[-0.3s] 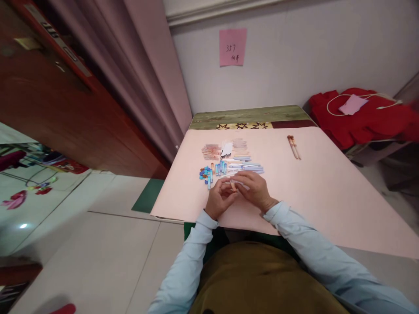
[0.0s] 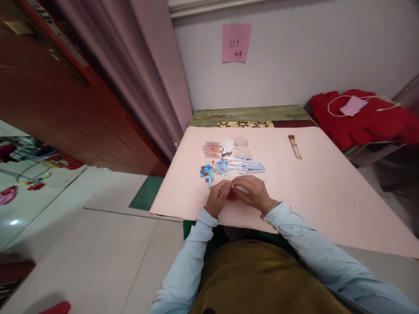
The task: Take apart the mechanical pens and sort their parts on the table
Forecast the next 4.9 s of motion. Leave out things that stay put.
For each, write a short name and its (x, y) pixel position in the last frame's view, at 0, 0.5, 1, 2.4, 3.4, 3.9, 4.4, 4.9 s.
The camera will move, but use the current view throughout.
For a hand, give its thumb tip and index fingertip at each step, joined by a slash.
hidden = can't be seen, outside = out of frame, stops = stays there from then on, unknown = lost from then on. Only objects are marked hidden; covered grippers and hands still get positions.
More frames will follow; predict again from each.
orange translucent pen grip section: (232, 185) (218, 181) (221, 181) (226, 187) (224, 185) (227, 186) stops
left hand: (230, 185)/(235, 188) (216, 180)/(218, 182) (222, 181)/(223, 183) (223, 184)/(226, 184) (220, 181)/(224, 185) (225, 182)/(228, 185) stops
right hand: (235, 188)/(231, 185) (244, 172)/(241, 172) (236, 174)/(236, 177) (235, 190)/(237, 191) (252, 178)/(254, 183) (240, 175)/(241, 177) (249, 164)/(249, 162) (245, 173)/(244, 173)

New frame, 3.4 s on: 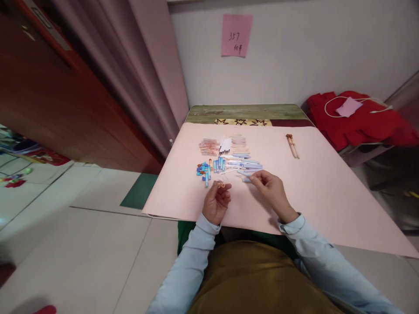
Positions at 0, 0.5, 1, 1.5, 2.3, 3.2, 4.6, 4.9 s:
right hand: (251, 178)/(252, 182) (237, 174)/(239, 176) (248, 164)/(248, 161) (244, 173)/(243, 173) (232, 187)/(233, 186) (235, 186)/(231, 184) (237, 173)/(237, 172) (246, 170)/(246, 166)

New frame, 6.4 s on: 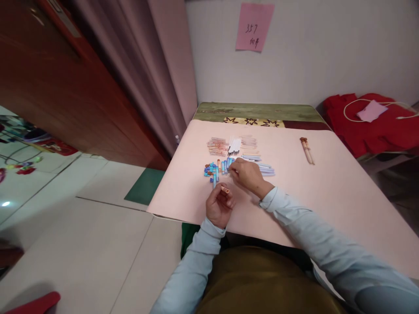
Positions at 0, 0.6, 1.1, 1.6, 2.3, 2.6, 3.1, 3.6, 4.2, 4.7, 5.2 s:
orange translucent pen grip section: (225, 189) (225, 190) (227, 188) (240, 186) (253, 194) (235, 185) (229, 187) stops
thin white pen tube: hidden hidden (239, 170) (248, 174) (270, 190) hidden hidden hidden hidden hidden hidden
left hand: (222, 185)/(225, 188) (223, 185)/(225, 190) (224, 184)/(226, 188) (233, 183)/(240, 186) (258, 190)/(255, 192) (230, 183)/(235, 185) (225, 184)/(226, 187) stops
right hand: (232, 170)/(233, 173) (229, 171)/(229, 172) (242, 167)/(242, 170) (268, 176)/(262, 176) (285, 185)/(278, 187) (278, 185)/(274, 189) (246, 183)/(244, 185) (247, 171)/(243, 172) (239, 171)/(239, 173) (237, 174)/(237, 177) (237, 174)/(238, 175)

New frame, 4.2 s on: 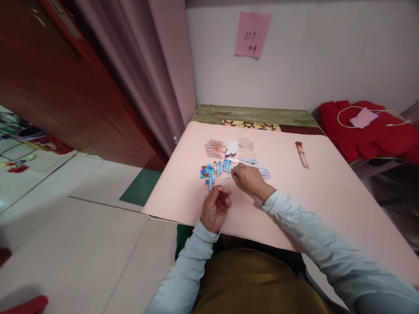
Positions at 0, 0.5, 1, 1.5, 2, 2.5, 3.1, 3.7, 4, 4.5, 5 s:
orange translucent pen grip section: (223, 189) (223, 189) (223, 189) (224, 189) (225, 189) (226, 190) (225, 189) (221, 189) (221, 191) (220, 186) (222, 180)
right hand: (235, 174)/(235, 175) (233, 176)/(233, 179) (233, 176)/(234, 178) (252, 168)/(249, 168) (252, 178)/(250, 178) (256, 178)/(255, 178) (245, 176)/(246, 179) (253, 171)/(252, 172) (251, 173)/(249, 175) (249, 176)/(244, 176) (249, 175)/(246, 178)

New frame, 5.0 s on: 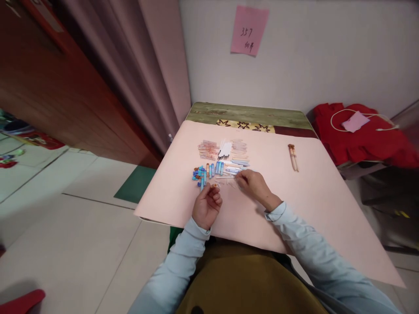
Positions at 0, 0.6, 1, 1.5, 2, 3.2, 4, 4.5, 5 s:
orange translucent pen grip section: (213, 185) (214, 184) (218, 181) (227, 180) (231, 187) (220, 187) stops
left hand: (210, 184)/(213, 187) (211, 182)/(215, 185) (217, 178)/(220, 181) (223, 176)/(227, 179) (229, 182)/(231, 187) (216, 190)/(219, 187) (218, 188)/(218, 189) stops
right hand: (240, 179)/(237, 182) (238, 177)/(235, 180) (240, 177)/(237, 172) (236, 180)/(237, 181) (231, 189)/(238, 188) (243, 189)/(242, 188) (240, 186)/(242, 187) (238, 185)/(237, 187) (226, 194)/(228, 194)

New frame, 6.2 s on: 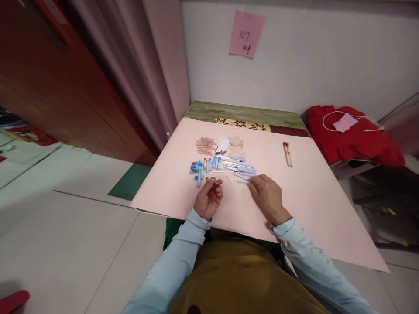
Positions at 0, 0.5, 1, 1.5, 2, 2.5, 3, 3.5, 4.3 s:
orange translucent pen grip section: (213, 180) (214, 180) (213, 179) (207, 168) (207, 157) (211, 156) (214, 156) (225, 159) (226, 165)
light blue pen barrel: hidden hidden (229, 170) (234, 162) (237, 162) (238, 167) (237, 166) (240, 161) (247, 172)
left hand: (214, 180)/(213, 180) (214, 180)/(214, 180) (215, 181)/(215, 180) (210, 172)/(212, 168) (206, 160)/(206, 156) (211, 158)/(212, 153) (214, 159)/(215, 154) (222, 162)/(224, 156) (232, 165)/(231, 165)
right hand: (251, 183)/(250, 182) (256, 175)/(254, 171) (230, 172)/(231, 172) (231, 168)/(235, 174) (248, 165)/(246, 173) (244, 171)/(245, 181) (242, 170)/(242, 180) (246, 169)/(243, 172) (247, 173)/(247, 171)

